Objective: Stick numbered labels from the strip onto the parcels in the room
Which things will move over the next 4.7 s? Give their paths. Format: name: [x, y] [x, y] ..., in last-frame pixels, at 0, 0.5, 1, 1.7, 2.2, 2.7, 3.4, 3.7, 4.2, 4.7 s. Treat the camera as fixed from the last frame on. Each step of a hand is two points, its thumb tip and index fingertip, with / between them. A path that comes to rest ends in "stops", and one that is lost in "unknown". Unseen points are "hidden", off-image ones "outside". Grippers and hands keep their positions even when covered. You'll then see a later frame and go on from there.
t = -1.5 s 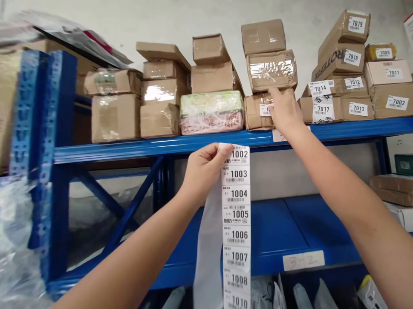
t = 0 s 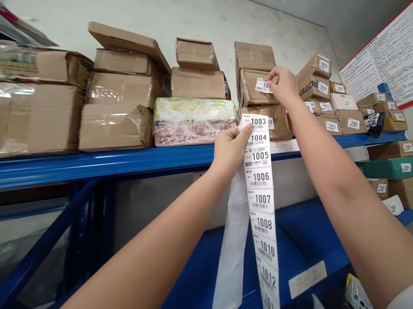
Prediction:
long white strip of numbered labels: [261, 206] [254, 210] [253, 204] [247, 199] [255, 195] [218, 207] [189, 239] [175, 252] [197, 254] [211, 263]
white label 1003: hidden hidden [246, 127] [241, 115] [246, 59] stops
white label 1004: hidden hidden hidden hidden hidden hidden [207, 159] [194, 158] [201, 157] [226, 120]
left hand: [256, 123]/[254, 137] [252, 126]/[251, 132] [248, 124]/[240, 141] [237, 114]/[235, 126] [235, 128]/[232, 138] [203, 145]/[204, 160] [199, 148]/[198, 164] [186, 151]/[190, 160] [205, 162]/[201, 169] [209, 180]/[206, 185]
right hand: [269, 83]/[267, 81] [249, 95]/[254, 101] [250, 120]/[251, 120] [239, 110]/[244, 111] [252, 54]/[254, 56] [235, 61]/[241, 54] [202, 151]/[214, 152] [190, 154]/[201, 151] [204, 147]/[212, 149] [219, 122]/[223, 111]

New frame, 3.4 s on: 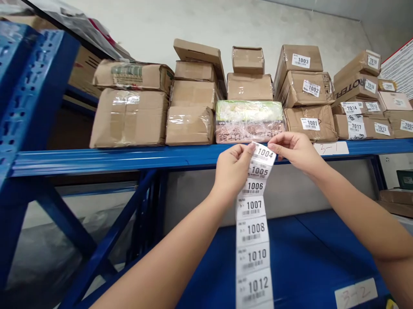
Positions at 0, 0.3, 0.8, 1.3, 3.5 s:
long white strip of numbered labels: [253, 225] [245, 234] [261, 240] [277, 250] [211, 248]
white label 1004: [263, 154] [254, 152] [258, 152] [273, 119] hidden
left hand: [259, 143]/[255, 158] [251, 145]/[250, 154] [264, 157]/[257, 163] [269, 173]/[263, 178] [212, 141]/[215, 151]
right hand: [263, 146]/[267, 148] [255, 148]/[258, 146] [263, 143]/[266, 146] [267, 121]/[271, 110] [238, 85]/[249, 80]

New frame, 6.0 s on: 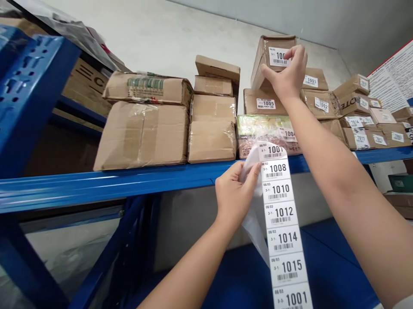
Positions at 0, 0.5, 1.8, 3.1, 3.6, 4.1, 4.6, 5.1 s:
long white strip of numbered labels: [281, 225] [288, 236] [293, 249] [281, 290] [308, 293] [329, 294] [286, 307] outside
small oblong cardboard box: [272, 62] [328, 24] [360, 130] [267, 78] stops
white label 1006: [279, 57] [337, 37] hidden [268, 74] stops
white label 1007: hidden hidden hidden [272, 215] [298, 212] [321, 209] [267, 196] [216, 142]
left hand: [257, 165]/[249, 183] [262, 159]/[256, 171] [267, 156]/[263, 165] [253, 196]/[254, 196] unknown
right hand: [266, 66]/[283, 56] [310, 53]/[343, 19] [353, 182]/[393, 171] [268, 192]/[265, 169] unknown

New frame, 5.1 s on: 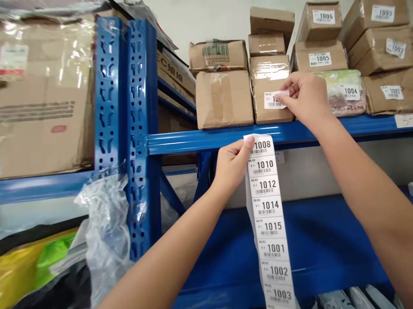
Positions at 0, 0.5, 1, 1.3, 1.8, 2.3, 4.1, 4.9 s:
long white strip of numbered labels: [270, 221] [265, 220] [256, 213] [255, 207] [264, 213] [266, 210] [280, 197] [261, 204]
white label 1008: hidden hidden [261, 118] [256, 106] [280, 69] stops
left hand: [260, 138]/[259, 155] [259, 118]/[259, 116] [252, 104]/[248, 132] [259, 112]/[253, 124] [255, 116]/[257, 126] [254, 100]/[256, 115] [257, 118]/[249, 130] [257, 107]/[256, 118]
right hand: [271, 96]/[277, 91] [259, 108]/[267, 104] [251, 111]/[265, 110] [247, 101]/[261, 99] [274, 63]/[282, 60] [262, 68]/[268, 70] [267, 45]/[265, 16] [251, 108]/[264, 102]

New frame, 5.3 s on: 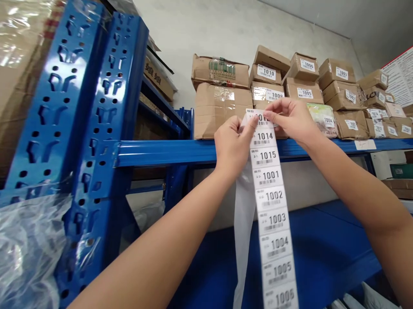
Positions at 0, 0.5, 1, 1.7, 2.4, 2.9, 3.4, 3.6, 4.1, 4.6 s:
long white strip of numbered labels: [272, 206] [271, 194] [272, 192] [269, 189] [272, 195] [261, 229] [229, 247] [234, 244] [222, 261] [217, 260]
white label 1012: [259, 118] [276, 53] [276, 55] [285, 57] [277, 59] stops
white label 1014: hidden hidden hidden hidden hidden [249, 139] [220, 128] [219, 122] [230, 115] [223, 112]
left hand: [259, 119]/[242, 137] [262, 133]/[237, 145] [261, 132]/[237, 146] [259, 134]/[236, 148] [259, 133]/[235, 147] [254, 146]/[252, 148] [224, 143]/[219, 154] [216, 144]/[219, 157] [207, 148]/[200, 174] [223, 137]/[222, 144]
right hand: [255, 112]/[267, 112] [287, 51]/[287, 49] [280, 59]/[285, 54] [295, 58]/[284, 53] [275, 68]/[279, 43] [250, 139]/[254, 136] [228, 120]/[225, 125] [228, 116]/[224, 121] [227, 112]/[224, 98] [210, 134]/[226, 131]

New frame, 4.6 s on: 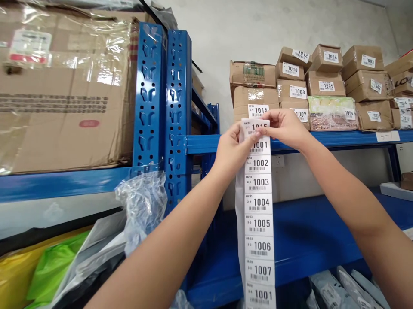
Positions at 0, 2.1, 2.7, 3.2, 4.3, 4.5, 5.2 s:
long white strip of numbered labels: [259, 215] outside outside outside outside outside outside
left hand: [259, 131]/[257, 137] outside outside outside outside outside outside
right hand: [250, 129]/[258, 125] outside outside outside outside outside outside

